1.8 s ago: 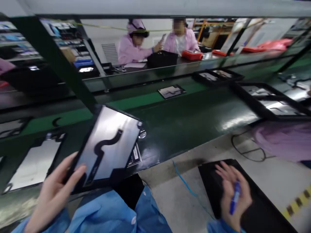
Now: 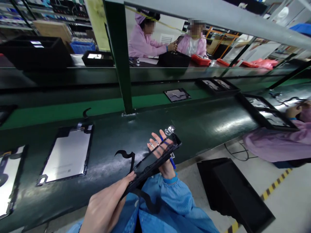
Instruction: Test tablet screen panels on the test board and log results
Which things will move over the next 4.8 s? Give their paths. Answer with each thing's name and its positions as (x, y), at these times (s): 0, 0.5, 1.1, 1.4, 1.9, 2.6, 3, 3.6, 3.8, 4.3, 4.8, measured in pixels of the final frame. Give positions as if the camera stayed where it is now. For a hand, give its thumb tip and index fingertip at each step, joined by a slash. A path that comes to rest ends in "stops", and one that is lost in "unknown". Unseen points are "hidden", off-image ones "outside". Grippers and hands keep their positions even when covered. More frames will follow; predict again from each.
tablet screen panel with curved black flex cable: (152, 162) (151, 166) (130, 151) (126, 144) (127, 144) (131, 142) (124, 139) (131, 135) (131, 135) (127, 132) (175, 131)
tablet screen panel with plain silver back: (68, 153) (68, 153) (68, 153) (68, 153) (68, 153) (68, 153) (68, 153) (72, 149) (71, 149) (51, 152) (112, 145)
left hand: (122, 191)/(131, 177) (119, 200)/(130, 187) (112, 165)/(110, 160) (110, 158)/(108, 151) (111, 155)/(110, 151) (63, 166)/(42, 164) (54, 168)/(38, 166) (79, 163)/(38, 164) (77, 164)/(35, 167) (38, 164)/(26, 165) (100, 154)/(95, 151)
right hand: (161, 146)/(161, 131) (163, 149)/(159, 132) (143, 152)/(137, 154) (145, 137)/(140, 133) (132, 138)/(136, 128) (131, 136)/(137, 126) (125, 134)/(126, 125) (131, 131)/(136, 121) (130, 131)/(137, 121) (131, 128)/(139, 118) (178, 133)/(188, 125)

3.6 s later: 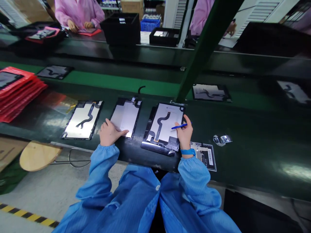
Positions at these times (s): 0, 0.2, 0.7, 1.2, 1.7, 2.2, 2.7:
tablet screen panel with curved black flex cable: (166, 126) (167, 126) (166, 122) (229, 145) (230, 155) (232, 161) (228, 163)
tablet screen panel with plain silver back: (125, 118) (125, 117) (117, 115) (155, 129) (157, 129) (158, 130) (145, 128)
left hand: (127, 130)/(107, 119) (126, 131)/(105, 120) (110, 120)/(103, 117) (145, 132)/(141, 127) (154, 132)/(148, 122) (170, 138)/(170, 128) (160, 130)/(160, 131)
right hand: (176, 123)/(183, 115) (176, 124)/(185, 116) (180, 121)/(190, 114) (246, 155)/(268, 152) (247, 165)/(269, 164) (253, 170)/(275, 170) (258, 174)/(275, 172)

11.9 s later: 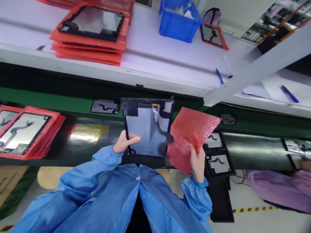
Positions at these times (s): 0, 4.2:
left hand: (141, 139)/(137, 137) (158, 158)/(159, 152)
right hand: (190, 143)/(190, 139) (178, 162)/(180, 156)

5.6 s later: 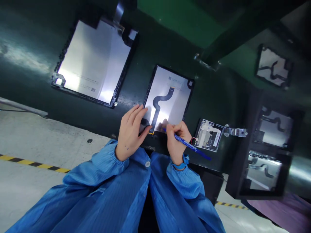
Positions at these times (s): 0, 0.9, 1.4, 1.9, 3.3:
tablet screen panel with curved black flex cable: (168, 104) (204, 129) (182, 120) (175, 120) (183, 131)
small test board: (209, 135) (209, 135) (205, 141) (203, 146) (219, 155)
left hand: (148, 125)/(149, 109) (197, 165)/(200, 154) (196, 144)/(199, 141) (190, 141)/(190, 142) (164, 125)/(170, 127)
right hand: (168, 125)/(174, 136) (202, 168)/(215, 171) (204, 140)/(206, 131) (201, 144)/(202, 137) (182, 158)/(198, 131)

